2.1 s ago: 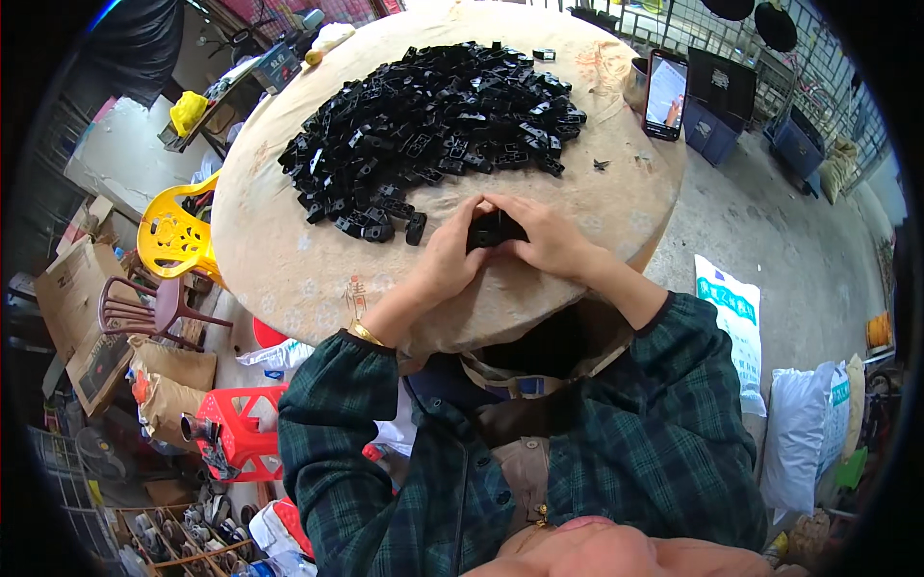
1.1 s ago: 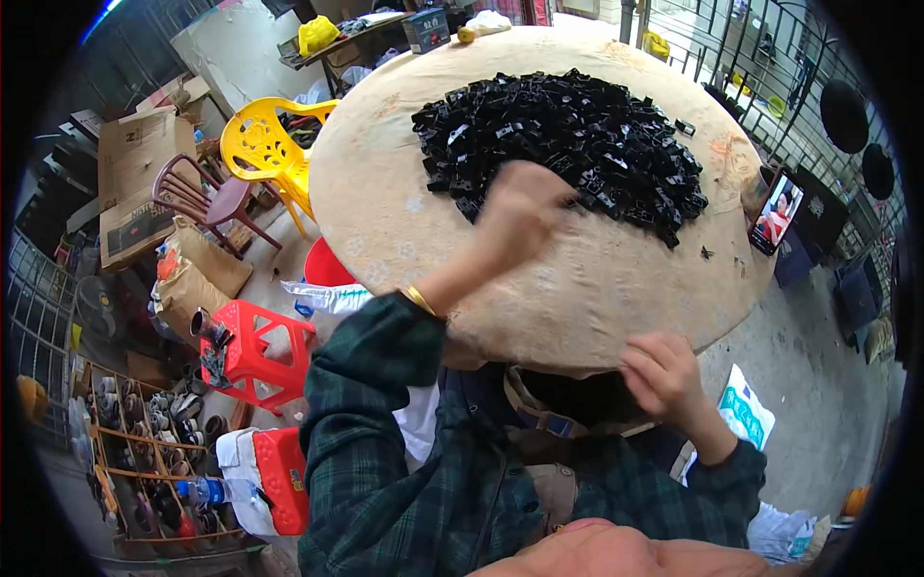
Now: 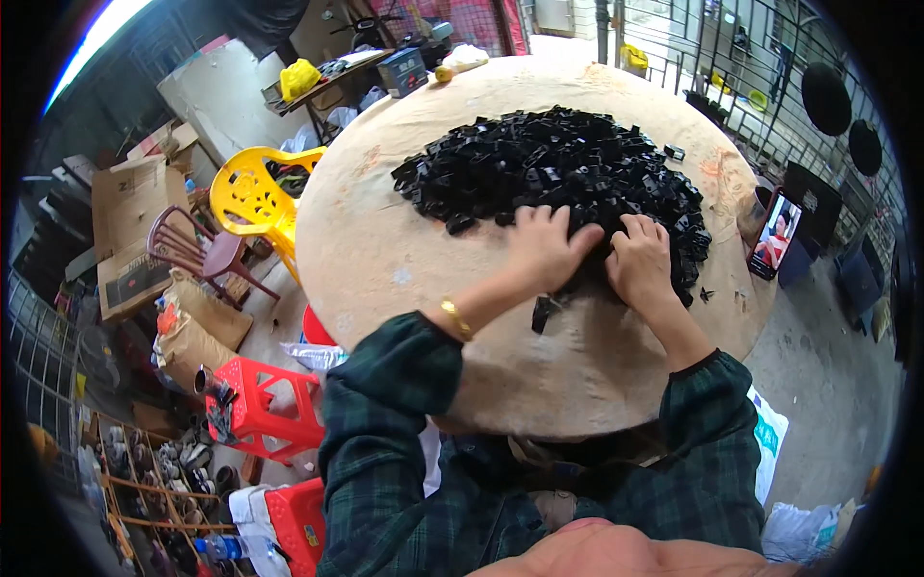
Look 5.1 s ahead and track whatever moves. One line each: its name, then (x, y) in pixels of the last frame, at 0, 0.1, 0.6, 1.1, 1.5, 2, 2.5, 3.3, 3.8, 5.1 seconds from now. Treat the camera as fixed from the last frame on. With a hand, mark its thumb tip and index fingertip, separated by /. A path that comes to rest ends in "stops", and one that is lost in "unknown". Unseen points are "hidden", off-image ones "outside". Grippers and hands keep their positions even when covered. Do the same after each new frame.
pile of black plastic parts: (560, 180) (580, 191) (577, 202) (567, 197) (581, 204) (597, 200) (594, 202) (603, 199) stops
black plastic clip: hidden hidden hidden hidden hidden hidden hidden (569, 275) (577, 280) (590, 232)
left hand: (590, 227)/(554, 218) (553, 172)/(533, 186) (429, 126)/(430, 134) (495, 159)/(486, 163) (525, 175)/(500, 161) (435, 189)/(425, 183) (502, 198)/(478, 183) (551, 289)/(550, 263) (560, 275)/(555, 271) (567, 232)/(572, 219)
right hand: (612, 253)/(614, 240) (598, 260)/(603, 239) (555, 306)/(544, 289) (598, 257)/(590, 244) (593, 240)/(595, 222) (553, 286)/(549, 262) (583, 249)/(589, 226) (580, 286)/(578, 266) (569, 297)/(581, 280) (606, 230)/(596, 218)

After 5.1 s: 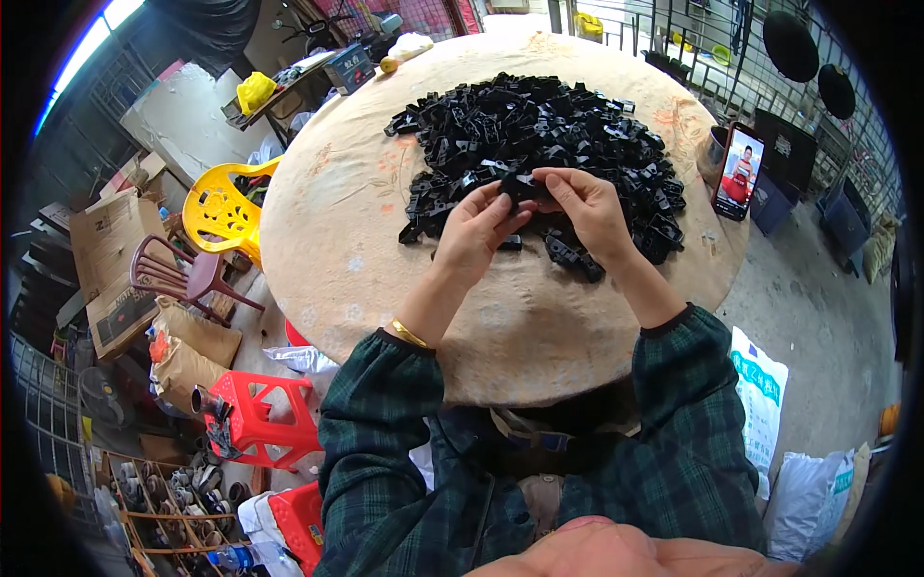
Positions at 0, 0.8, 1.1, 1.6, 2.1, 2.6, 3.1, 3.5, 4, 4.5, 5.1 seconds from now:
black plastic clip: (520, 189) (531, 210) (501, 239) (534, 323) stops
black plastic clip: hidden hidden hidden hidden (511, 203) (515, 195) (500, 195) (517, 193) (503, 207) (549, 304) (570, 310)
left hand: (502, 194)/(508, 181) (508, 195)/(513, 185) (506, 248)/(506, 228) (470, 227)/(447, 223) (508, 218)/(495, 190) (494, 205)/(503, 181) (491, 206)/(488, 180) (504, 201)/(502, 178) (518, 208)/(513, 185) (541, 282)/(538, 273) (498, 197)/(484, 180)
right hand: (541, 185)/(530, 175) (526, 215)/(526, 178) (531, 201)/(528, 187) (528, 223)/(518, 210) (521, 212)/(515, 190) (520, 209)/(523, 192) (513, 223)/(520, 211) (525, 206)/(532, 201) (518, 226)/(531, 214) (560, 237)/(567, 223) (562, 194)/(578, 186)

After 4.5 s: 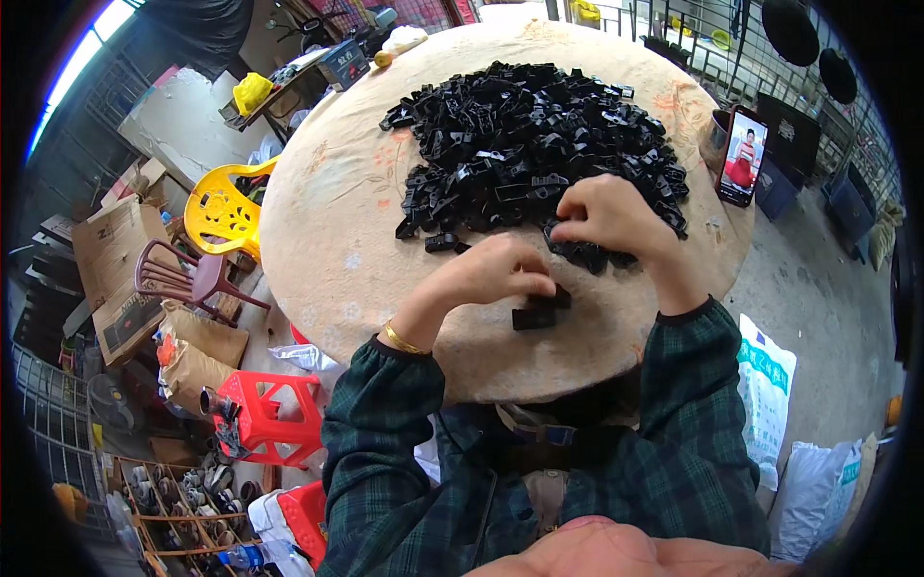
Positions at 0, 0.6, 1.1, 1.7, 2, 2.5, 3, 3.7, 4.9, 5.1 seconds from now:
black plastic clip: (550, 297) (572, 303) stops
black plastic clip: hidden hidden (478, 182) (498, 189) (508, 183) (513, 182) (528, 196) (540, 295) stops
left hand: (541, 275)/(538, 265) (495, 187)/(480, 171) (500, 191)/(495, 177) (490, 185)/(501, 183) (502, 191)/(512, 179) (511, 194)/(515, 174) (505, 183)/(507, 167) (528, 238)/(542, 223) (507, 190)/(513, 176) (509, 189)/(509, 170)
right hand: (559, 228)/(567, 213) (560, 183)/(577, 174) (546, 203)/(540, 195) (539, 198)/(537, 190) (525, 199)/(517, 176) (530, 193)/(526, 174) (526, 198)/(528, 162) (559, 180)/(553, 156) (531, 192)/(526, 161) (532, 199)/(524, 168)

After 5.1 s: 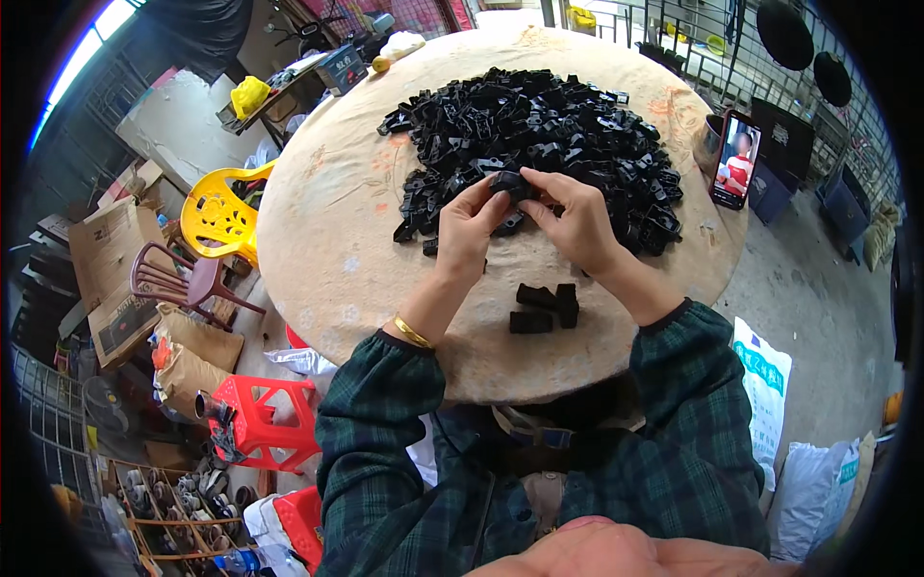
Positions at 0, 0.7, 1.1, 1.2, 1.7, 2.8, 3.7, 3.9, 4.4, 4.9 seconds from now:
black plastic clip: (511, 186) (491, 305) stops
black plastic clip: hidden hidden (519, 236) (520, 237) (518, 204) (456, 195) (470, 293) stops
black plastic clip: hidden hidden hidden hidden hidden hidden (497, 203) (508, 181) (503, 186) (516, 197)
left hand: (506, 194)/(506, 175) (503, 302)/(504, 282) (493, 215)/(480, 200) (498, 217)/(487, 201) (492, 187)/(497, 184) (474, 209)/(479, 188) (478, 189)/(493, 182) (482, 196)/(500, 178) (504, 197)/(501, 175) (503, 194)/(505, 176)
right hand: (528, 203)/(520, 173) (519, 229)/(508, 213) (531, 244)/(526, 229) (533, 243)/(529, 229) (523, 215)/(512, 195) (512, 210)/(511, 182) (508, 217)/(500, 181) (522, 198)/(515, 165) (517, 206)/(514, 174) (517, 210)/(512, 177)

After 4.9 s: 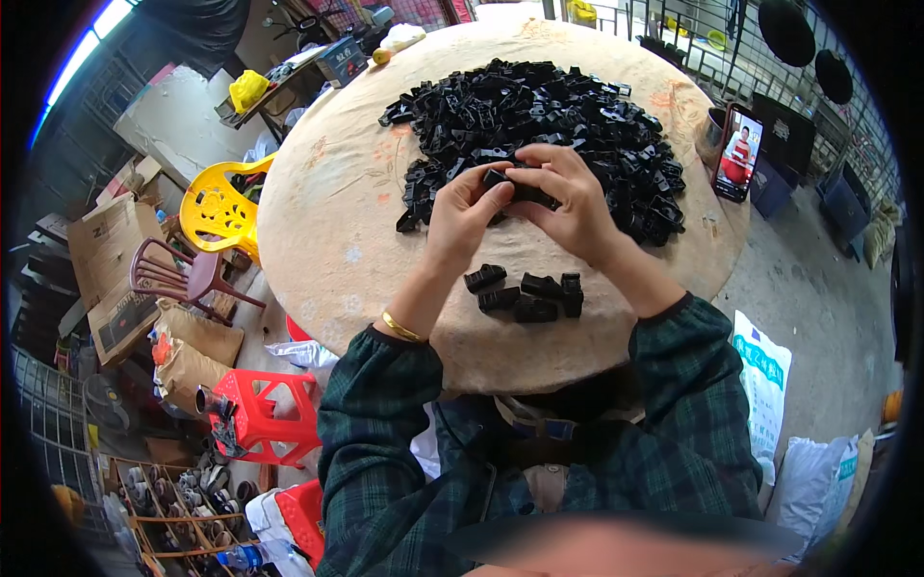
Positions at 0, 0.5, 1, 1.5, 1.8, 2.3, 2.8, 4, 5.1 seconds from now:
black plastic clip: (517, 188) (501, 283) stops
black plastic clip: hidden hidden (500, 189) (509, 182) (511, 193) (498, 201) (541, 266) stops
black plastic clip: hidden hidden hidden hidden hidden hidden (526, 218) (520, 220) (490, 273)
left hand: (503, 185)/(505, 167) (527, 248)/(527, 236) (482, 181)/(478, 175) (497, 191)/(501, 177) (517, 203)/(511, 180) (503, 219)/(503, 207) (507, 231)/(519, 210) (493, 219)/(508, 198) (478, 176)/(468, 171)
right hand: (518, 201)/(513, 168) (574, 253)/(582, 240) (523, 197)/(529, 181) (516, 191)/(518, 166) (513, 194)/(510, 171) (518, 183)/(513, 176) (548, 225)/(546, 207) (552, 233)/(546, 224) (536, 215)/(533, 209)

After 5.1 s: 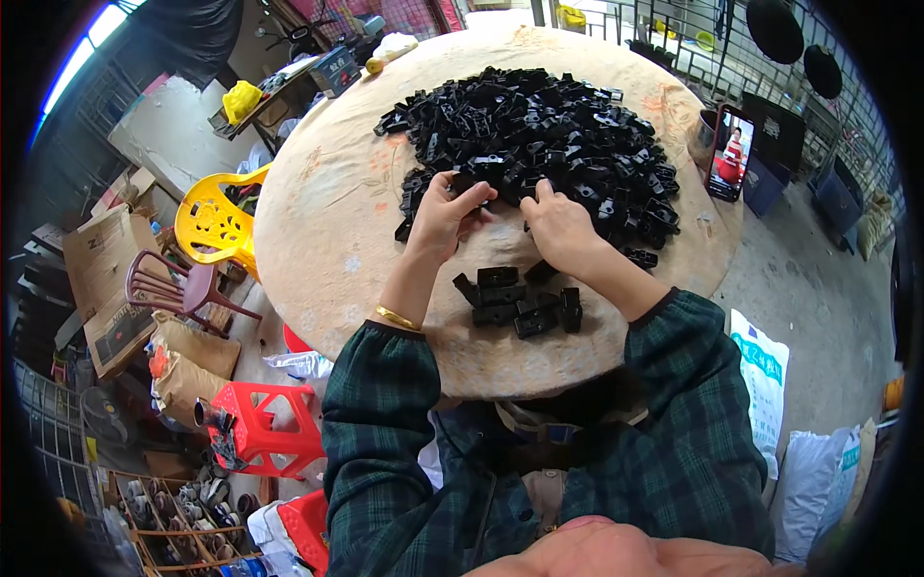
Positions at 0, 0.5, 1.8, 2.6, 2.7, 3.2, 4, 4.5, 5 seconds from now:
black plastic clip: (465, 183) (511, 183) (518, 194) (525, 276) stops
black plastic clip: hidden hidden hidden hidden hidden hidden (560, 147) (534, 170) (508, 180)
left hand: (481, 182)/(470, 177) (496, 190)/(506, 176) (506, 193)/(508, 176) (493, 226)/(489, 218) (468, 219)/(463, 200) (464, 206)/(470, 195) (497, 205)/(504, 183) (502, 225)/(512, 210) (511, 203)/(493, 195)
right hand: (538, 220)/(535, 214) (517, 193)/(511, 160) (519, 204)/(509, 171) (540, 204)/(531, 183) (535, 199)/(529, 178) (530, 189)/(529, 165) (556, 156)/(556, 136) (538, 180)/(533, 157) (520, 196)/(512, 163)

